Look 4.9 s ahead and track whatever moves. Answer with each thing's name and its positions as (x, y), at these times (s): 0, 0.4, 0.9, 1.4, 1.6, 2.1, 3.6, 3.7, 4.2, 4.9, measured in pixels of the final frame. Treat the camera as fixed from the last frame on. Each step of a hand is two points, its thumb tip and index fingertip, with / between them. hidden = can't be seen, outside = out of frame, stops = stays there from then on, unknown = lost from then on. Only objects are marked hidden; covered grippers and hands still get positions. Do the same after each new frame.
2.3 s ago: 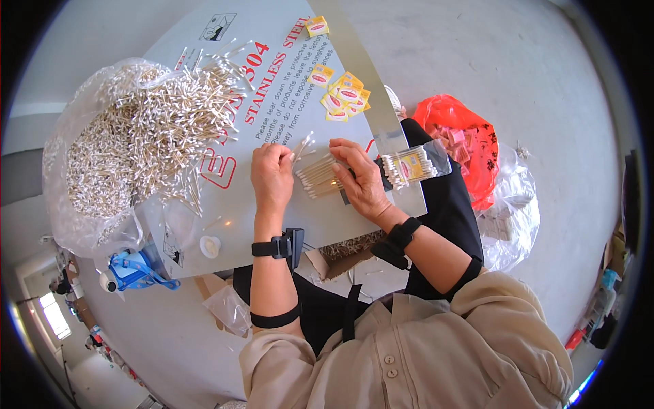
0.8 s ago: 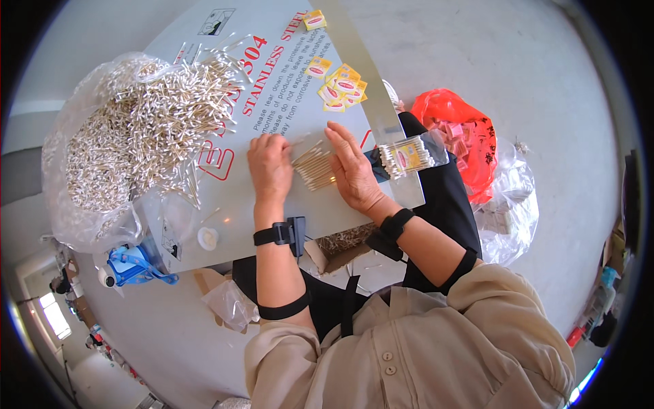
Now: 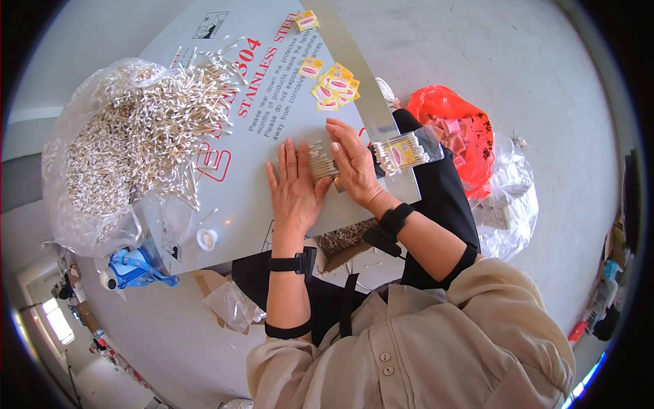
row of wooden cotton swabs: (313, 164) (306, 167) (312, 167) (320, 176) (320, 174) (320, 168) (313, 172) (312, 171) (319, 168) (321, 169)
left hand: (322, 175)/(299, 143) (282, 159)/(268, 139) (299, 164)/(295, 152) (349, 196)/(316, 162) unknown
right hand: (333, 145)/(329, 128) (317, 145)/(314, 126) (331, 140)/(327, 127) (338, 138)/(328, 131) (339, 140)/(328, 135) (336, 148)/(330, 141) (328, 164)/(329, 160) (329, 165)/(331, 162) (336, 164)/(338, 163) (334, 158)/(338, 160)

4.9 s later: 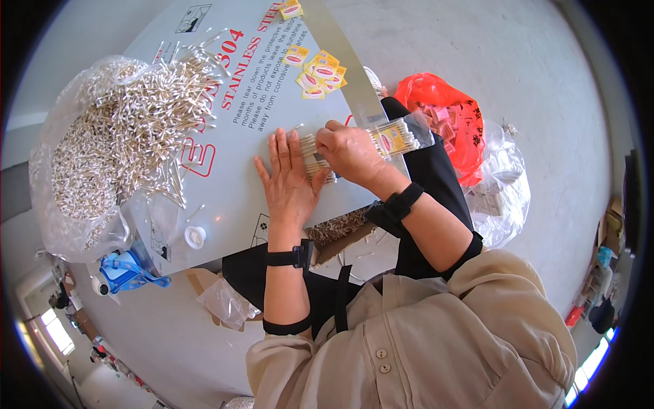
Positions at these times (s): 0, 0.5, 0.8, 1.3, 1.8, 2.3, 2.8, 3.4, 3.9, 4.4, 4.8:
right hand: (323, 147)/(327, 148) (324, 142)/(325, 141) (327, 133)/(327, 131) (314, 138)/(308, 116) (332, 160)/(332, 152) (332, 162)/(328, 156) (329, 168)/(330, 167) (329, 158)/(329, 139) (326, 170)/(325, 165) stops

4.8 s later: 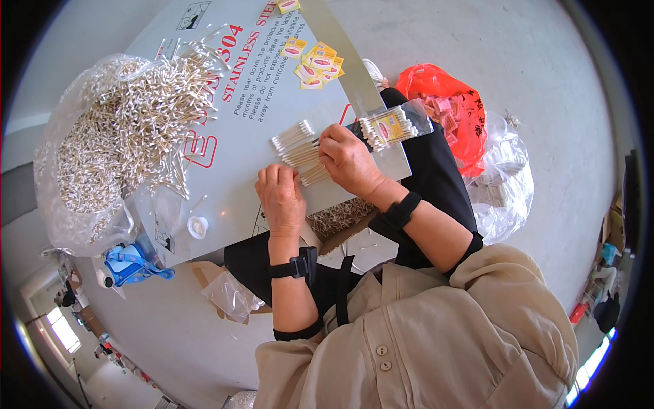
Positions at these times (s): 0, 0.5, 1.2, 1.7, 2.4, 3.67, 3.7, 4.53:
right hand: (325, 155)/(327, 153) (325, 153)/(325, 149) (309, 131)/(303, 108) (318, 128)/(311, 117) (328, 122)/(320, 107) (331, 125)/(322, 117) (331, 125)/(322, 116) (319, 124)/(312, 109)

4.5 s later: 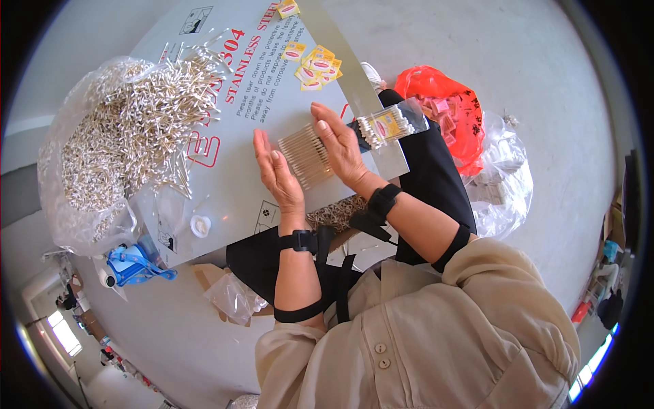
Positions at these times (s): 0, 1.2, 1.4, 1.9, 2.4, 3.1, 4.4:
left hand: (276, 150)/(257, 131) (331, 173)/(298, 147) stops
right hand: (320, 123)/(313, 109) (340, 159)/(336, 155) (340, 160)/(336, 156) (339, 161)/(334, 153) (332, 152)/(327, 143) (330, 149)/(327, 140) (317, 133)/(318, 131)

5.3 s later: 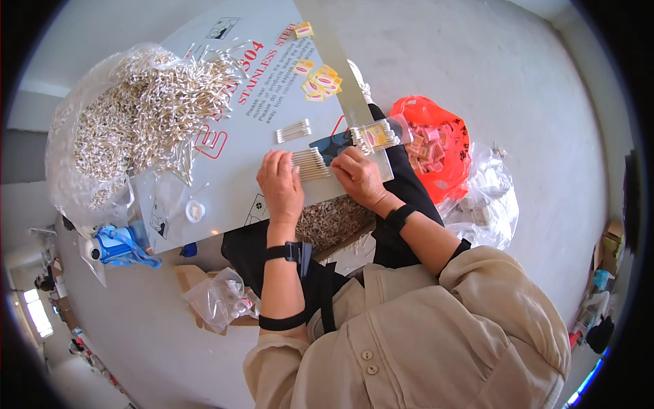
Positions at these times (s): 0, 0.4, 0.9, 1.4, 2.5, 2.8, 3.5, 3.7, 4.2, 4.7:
left hand: (298, 170)/(289, 151) (297, 155)/(297, 150) (293, 154)/(291, 151) (286, 156)/(281, 156) (291, 171)/(291, 166) (289, 142)/(291, 137) (289, 156)/(291, 148) (285, 166)/(287, 153) (311, 180)/(295, 149) (291, 158)/(275, 143)
right hand: (335, 166)/(337, 165) (332, 171)/(336, 171) (331, 172)/(336, 172) (330, 171)/(335, 171) (331, 169)/(333, 168) (333, 170)/(337, 171) (333, 170)/(337, 169) (332, 169)/(336, 169) (335, 166)/(336, 164) (319, 148)/(312, 134)

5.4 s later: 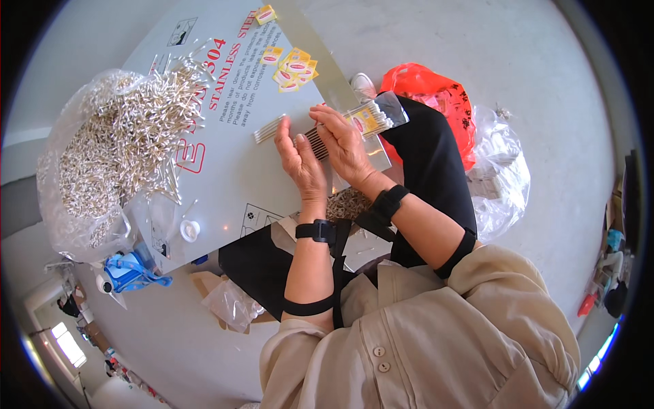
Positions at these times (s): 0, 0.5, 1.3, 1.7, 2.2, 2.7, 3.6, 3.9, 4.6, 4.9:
row of wooden cotton swabs: (317, 143) (324, 138) (326, 138) (328, 138) (331, 138) (333, 138) (327, 134) (323, 133) (326, 139) (326, 139)
left hand: (300, 133)/(287, 118) (329, 153)/(306, 124) (329, 155)/(308, 125) (336, 155)/(312, 125) (341, 153)/(320, 123) (338, 150)/(321, 120) (330, 137)/(313, 120) (338, 162)/(337, 156) (292, 148)/(289, 142) (298, 141)/(299, 136)
right hand: (322, 127)/(314, 114) (356, 127)/(349, 104) (355, 129)/(348, 104) (356, 129)/(347, 105) (355, 130)/(348, 106) stops

